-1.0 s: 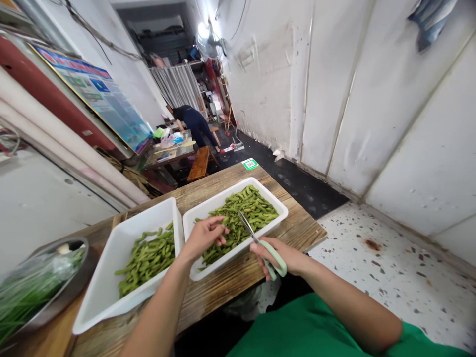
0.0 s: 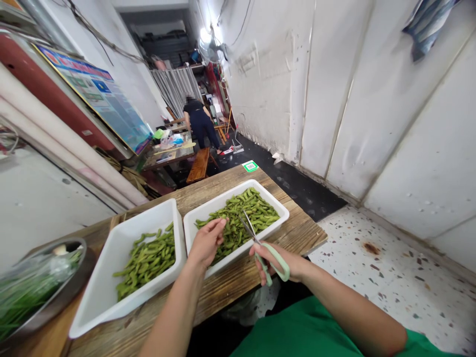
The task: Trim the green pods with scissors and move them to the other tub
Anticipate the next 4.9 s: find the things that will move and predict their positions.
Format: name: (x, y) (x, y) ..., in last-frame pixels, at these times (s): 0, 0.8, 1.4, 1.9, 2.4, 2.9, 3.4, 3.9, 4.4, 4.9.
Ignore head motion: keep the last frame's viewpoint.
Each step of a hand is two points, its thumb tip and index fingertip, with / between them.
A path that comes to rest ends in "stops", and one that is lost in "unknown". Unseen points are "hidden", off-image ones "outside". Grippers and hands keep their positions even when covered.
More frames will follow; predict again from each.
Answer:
green bean pod: (224, 221) (206, 224) hidden hidden hidden hidden hidden hidden hidden hidden
green bean pod: hidden hidden hidden (238, 229) (240, 232) (232, 225) (237, 228) (232, 223) (236, 233) (196, 232)
left hand: (229, 221)/(228, 220) (207, 224)/(204, 222) (233, 214)/(238, 214) (242, 230)/(243, 226) (245, 230)/(245, 234) (237, 227)/(237, 222) (239, 229)/(240, 223) (237, 226)/(237, 220) (241, 228)/(239, 234) (205, 227)/(202, 225)
right hand: (253, 244)/(251, 256) (252, 248)/(251, 259) (258, 243)/(255, 253) (250, 250)/(258, 258) (252, 256)/(259, 258) (253, 253)/(258, 256) (252, 253)/(256, 258) (248, 261)/(255, 262) (250, 256)/(256, 260) (253, 255)/(257, 261)

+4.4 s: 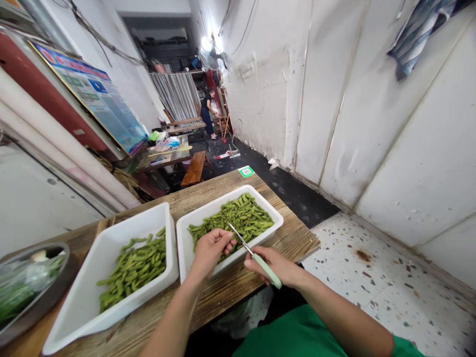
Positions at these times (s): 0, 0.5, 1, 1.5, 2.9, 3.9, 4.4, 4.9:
green bean pod: (230, 239) (189, 238) hidden hidden hidden hidden hidden hidden
green bean pod: hidden hidden hidden (205, 248) (227, 246) (226, 242) (154, 240) hidden
left hand: (235, 234)/(234, 240) (198, 232)/(196, 231) (207, 265)/(207, 263) (211, 250)/(214, 249) (229, 241)/(232, 248) (225, 236)/(222, 240) (163, 243)/(158, 238) (205, 268)/(207, 271)
right hand: (244, 263)/(250, 267) (247, 262)/(251, 268) (249, 263)/(249, 268) (244, 269)/(246, 275) (238, 276)/(247, 272) (239, 257)/(240, 267) (245, 257)/(246, 266) (245, 264)/(244, 270)

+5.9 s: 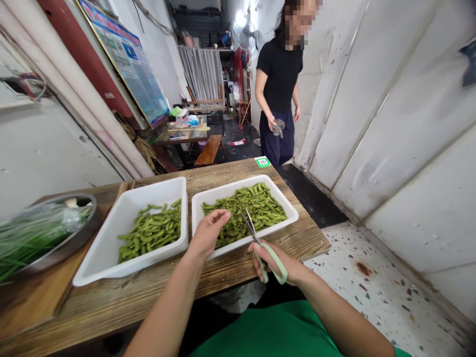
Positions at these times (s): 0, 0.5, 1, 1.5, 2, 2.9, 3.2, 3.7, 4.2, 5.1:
green bean pod: (226, 215) (238, 225) (181, 214) hidden hidden hidden hidden hidden hidden hidden
green bean pod: hidden hidden hidden hidden (239, 229) (237, 220) (243, 229) hidden hidden hidden
left hand: (233, 215)/(230, 215) (238, 219)/(232, 222) (192, 216)/(187, 214) (217, 242)/(220, 242) (244, 227)/(244, 231) (240, 219)/(237, 217) (247, 223)/(241, 226) (170, 217)/(163, 213) (210, 239)/(214, 243) (240, 224)/(241, 232)

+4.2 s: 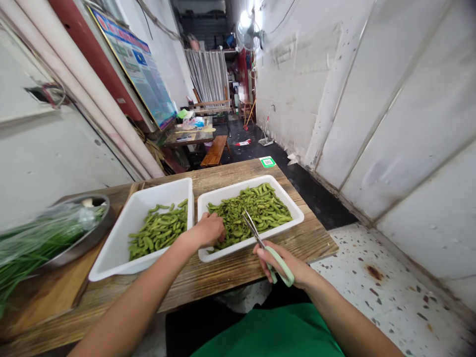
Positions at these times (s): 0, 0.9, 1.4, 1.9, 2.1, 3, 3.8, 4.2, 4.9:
green bean pod: hidden (243, 233) (240, 223) (216, 211) hidden hidden hidden hidden hidden
green bean pod: hidden hidden hidden hidden hidden (233, 225) (243, 232) (237, 220) (245, 227)
left hand: (215, 239)/(219, 242) (244, 224)/(245, 232) (241, 217)/(237, 219) (216, 214)/(212, 210) (172, 216)/(168, 210) (238, 224)/(238, 223) (249, 230)/(247, 231) (244, 219)/(238, 219) (249, 222)/(244, 226)

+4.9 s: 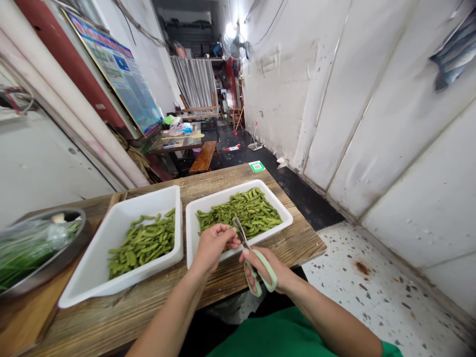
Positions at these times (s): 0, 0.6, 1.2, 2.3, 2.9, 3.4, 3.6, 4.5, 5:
green bean pod: hidden hidden (221, 232) (230, 228) (233, 232) hidden hidden hidden hidden
green bean pod: hidden hidden hidden hidden hidden hidden hidden (232, 232) (223, 223)
left hand: (240, 228)/(234, 233) (204, 242)/(198, 247) (227, 232)/(227, 230) (230, 224)/(227, 227) (234, 227)/(232, 237) (177, 231)/(175, 227) (208, 237)/(207, 241) (237, 232)/(234, 235) (229, 221)/(228, 225)
right hand: (244, 249)/(241, 263) (243, 255)/(245, 264) (242, 259)/(245, 266) (246, 252)/(244, 262) (245, 248)/(242, 262) (243, 254)/(244, 265) (243, 255)/(245, 266) (245, 253)/(249, 264) (248, 250)/(247, 261)

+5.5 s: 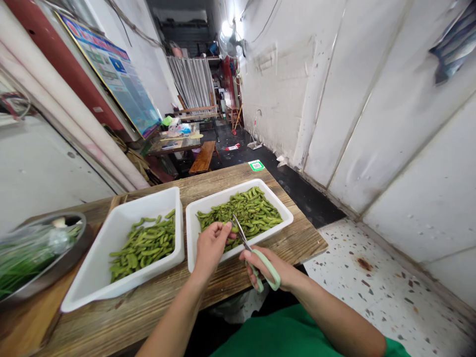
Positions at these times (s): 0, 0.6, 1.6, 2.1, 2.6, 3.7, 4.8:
green bean pod: (233, 235) (143, 234) hidden hidden hidden hidden hidden
left hand: (232, 224)/(230, 234) (156, 229)/(147, 226) (234, 233)/(233, 243) (232, 226)/(229, 227) (239, 227)/(235, 228) (214, 246)/(215, 249) (234, 229)/(232, 227)

